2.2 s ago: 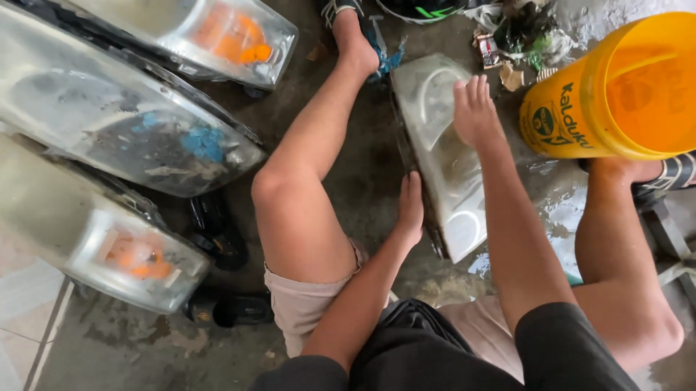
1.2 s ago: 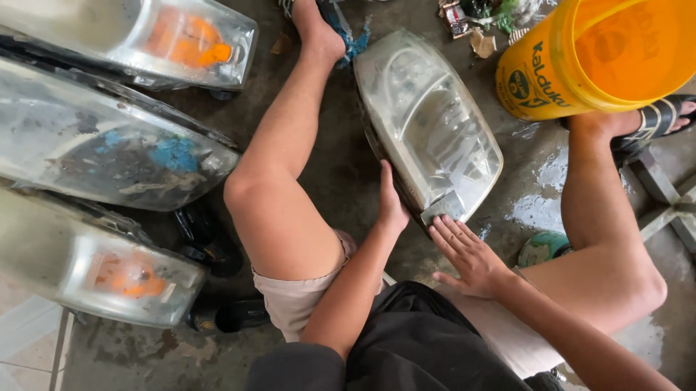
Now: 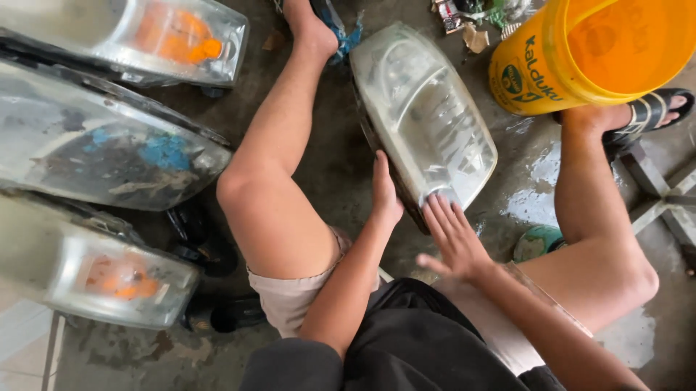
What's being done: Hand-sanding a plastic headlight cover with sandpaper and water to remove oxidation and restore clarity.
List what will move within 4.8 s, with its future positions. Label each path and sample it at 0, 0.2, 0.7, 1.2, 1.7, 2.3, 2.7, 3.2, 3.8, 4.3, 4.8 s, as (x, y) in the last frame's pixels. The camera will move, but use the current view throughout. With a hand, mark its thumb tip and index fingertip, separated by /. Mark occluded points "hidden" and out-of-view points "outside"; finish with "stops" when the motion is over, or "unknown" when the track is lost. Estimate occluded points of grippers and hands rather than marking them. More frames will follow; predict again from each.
small dark sandpaper piece: (439, 201) (446, 199) (401, 94) (444, 167) (442, 126) (440, 75) (466, 177) (443, 59) (447, 191) (436, 205) (462, 104)
left hand: (378, 144)/(382, 143) (380, 140)/(383, 144) (396, 153)/(374, 157) (408, 153)/(361, 148) (406, 146)/(363, 146) (404, 150)/(365, 147) (408, 139)/(366, 142) (407, 138)/(365, 142) (408, 139)/(365, 142) (411, 137)/(369, 141) (391, 139)/(372, 144)
right hand: (414, 259)/(423, 200) (419, 261)/(432, 205) (371, 136)/(380, 96) (415, 216)/(429, 167) (407, 204)/(429, 153) (416, 106)/(429, 72) (443, 209)/(462, 165) (413, 84)/(433, 49) (411, 215)/(439, 185) (389, 243)/(420, 203) (445, 120)/(459, 97)

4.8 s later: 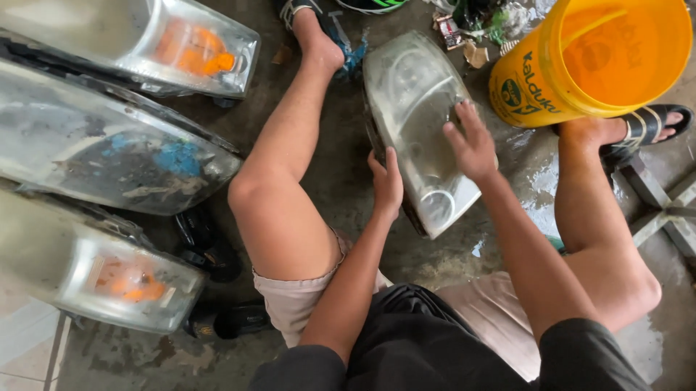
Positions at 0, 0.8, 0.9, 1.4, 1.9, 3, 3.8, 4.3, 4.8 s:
clear plastic headlight: (424, 133) (423, 126) (422, 128) (426, 123) (427, 127) (434, 128) (427, 127) (433, 126) (426, 117)
small dark sandpaper piece: (460, 113) (448, 135) (445, 146) (429, 199) hidden hidden hidden (403, 100) (439, 197)
left hand: (391, 147)/(373, 152) (389, 141)/(375, 144) (385, 143)/(372, 147) (388, 144)/(378, 146) (390, 140)/(380, 145) (385, 145)/(379, 148) (380, 138)/(378, 137) (388, 141)/(385, 142) (384, 135)/(379, 133)
right hand: (444, 128)/(457, 106) (423, 169)/(441, 133) (421, 127)/(445, 97) (390, 233)/(407, 189) (400, 118)/(423, 82) (398, 210)/(414, 169) (385, 165)/(391, 127) (373, 136)/(377, 100) (413, 241)/(420, 199)

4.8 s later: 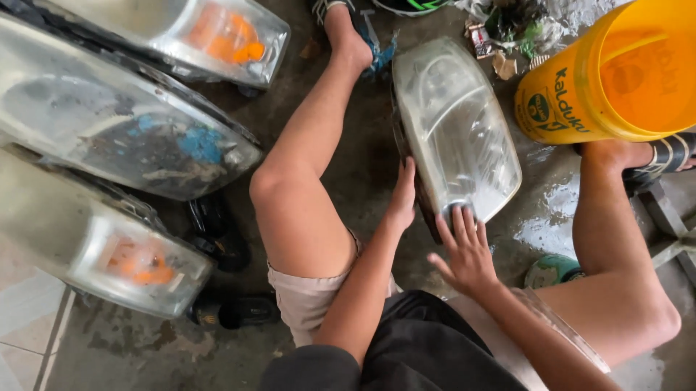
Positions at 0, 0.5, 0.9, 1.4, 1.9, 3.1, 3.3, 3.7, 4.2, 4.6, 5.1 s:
small dark sandpaper piece: (459, 216) (454, 210) (451, 205) (446, 200) (455, 97) (497, 170) (504, 156) (486, 188) (465, 227) (479, 209) hidden
left hand: (412, 148)/(404, 144) (413, 145)/(406, 146) (424, 148)/(402, 146) (410, 152)/(385, 146) (424, 157)/(383, 152) (431, 150)/(390, 149) (426, 152)/(386, 152) (425, 157)/(386, 158) (446, 158)/(401, 156) (450, 155)/(410, 151) (423, 163)/(407, 149)
right hand: (427, 257)/(439, 216) (407, 180)/(414, 141) (425, 212)/(439, 170) (412, 241)/(425, 199) (427, 116)/(439, 89) (462, 195)/(488, 163) (465, 166)/(500, 146) (448, 193)/(486, 172) (425, 250)/(455, 223) (434, 236)/(471, 203) (411, 226)/(443, 186)

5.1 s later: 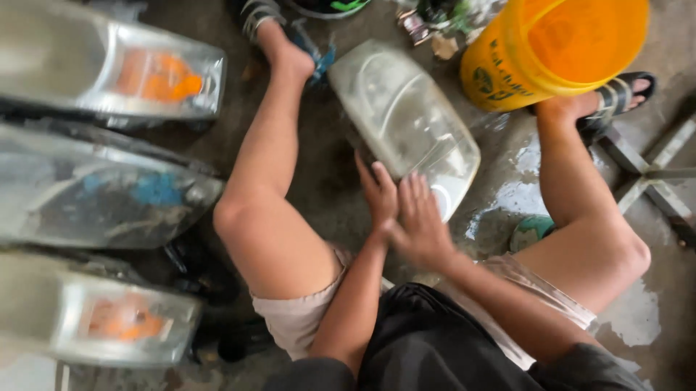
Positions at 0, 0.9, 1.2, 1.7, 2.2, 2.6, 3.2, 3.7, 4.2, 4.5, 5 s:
small dark sandpaper piece: hidden hidden (382, 138) (419, 74) (403, 126) (390, 166) hidden hidden hidden (424, 83) (440, 101)
left hand: (379, 164)/(361, 153) (360, 152)/(350, 147) (356, 160)/(352, 147) (359, 152)/(350, 141) (353, 153)/(347, 142) (350, 153)/(343, 142) (358, 159)/(350, 149) stops
right hand: (383, 226)/(404, 182) (393, 198)/(392, 143) (376, 199)/(367, 145) (405, 93)/(417, 70) (372, 223)/(366, 158) (375, 228)/(377, 167) (418, 127)/(418, 100) (367, 182)/(350, 139) (410, 110)/(408, 83) (411, 104)/(420, 84) (404, 146)/(414, 111)

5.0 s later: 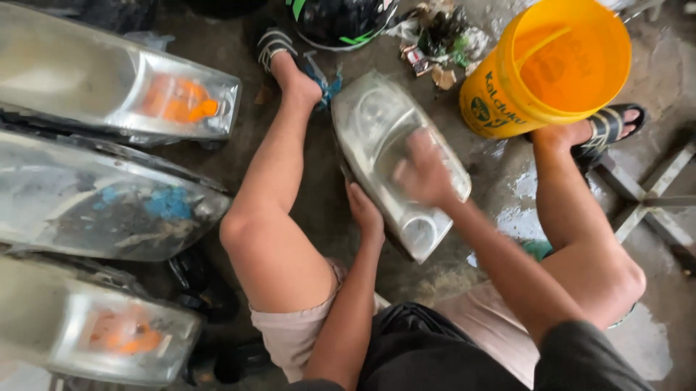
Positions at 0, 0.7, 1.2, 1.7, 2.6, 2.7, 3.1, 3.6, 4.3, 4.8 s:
clear plastic headlight: (399, 163) (401, 159) (401, 159) (403, 151) stops
small dark sandpaper piece: (436, 130) (456, 152) (453, 172) (451, 195) (431, 216) (452, 183) (454, 181) (449, 173) (421, 236) (447, 212)
left hand: (356, 182)/(350, 175) (370, 178)/(356, 169) (399, 180)/(358, 173) (399, 176)/(360, 171) (400, 176)/(364, 172) (400, 175)/(362, 172) (399, 173)/(361, 170) (401, 171)/(364, 168) (373, 169)/(362, 166) (372, 169)/(360, 169)
right hand: (402, 170)/(411, 138) (441, 161)/(442, 150) (432, 181)/(455, 164) (416, 214)/(448, 185) (400, 255)/(423, 214) (434, 205)/(442, 186) (430, 200)/(452, 175) (432, 198)/(445, 170) (419, 257)/(418, 224) (447, 202)/(444, 200)

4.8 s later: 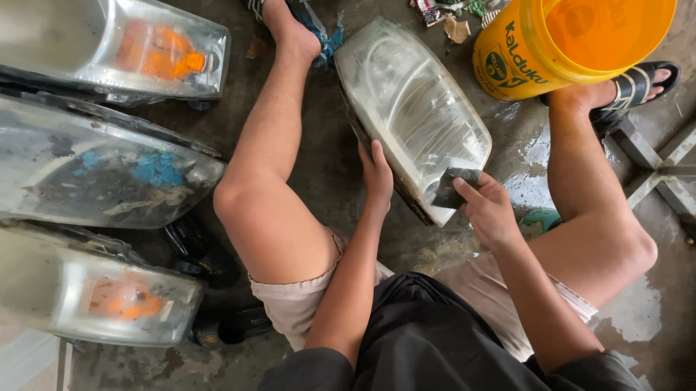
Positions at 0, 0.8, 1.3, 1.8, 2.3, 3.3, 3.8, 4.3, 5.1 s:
clear plastic headlight: (412, 117) (413, 112) (410, 118) (409, 122) (401, 124) (397, 131) (428, 123) (450, 135) (449, 131)
small dark sandpaper piece: (456, 188) hidden hidden hidden hidden (424, 77) (478, 124) (499, 139) (468, 108)
left hand: (375, 140)/(361, 139) (376, 139)/(362, 135) (377, 142)/(365, 132) (370, 149)/(359, 137) (370, 151)/(361, 139) (386, 136)/(347, 142) (413, 166)/(376, 138) (418, 191)/(391, 148) (388, 152)/(387, 149)
right hand: (456, 177)/(453, 174) (429, 173)/(413, 150) (429, 162)/(420, 130) (432, 154)/(421, 136) (442, 108)/(436, 103) (426, 90)/(421, 72) (490, 134)/(485, 111) (510, 137)/(504, 125) (474, 128)/(460, 107)

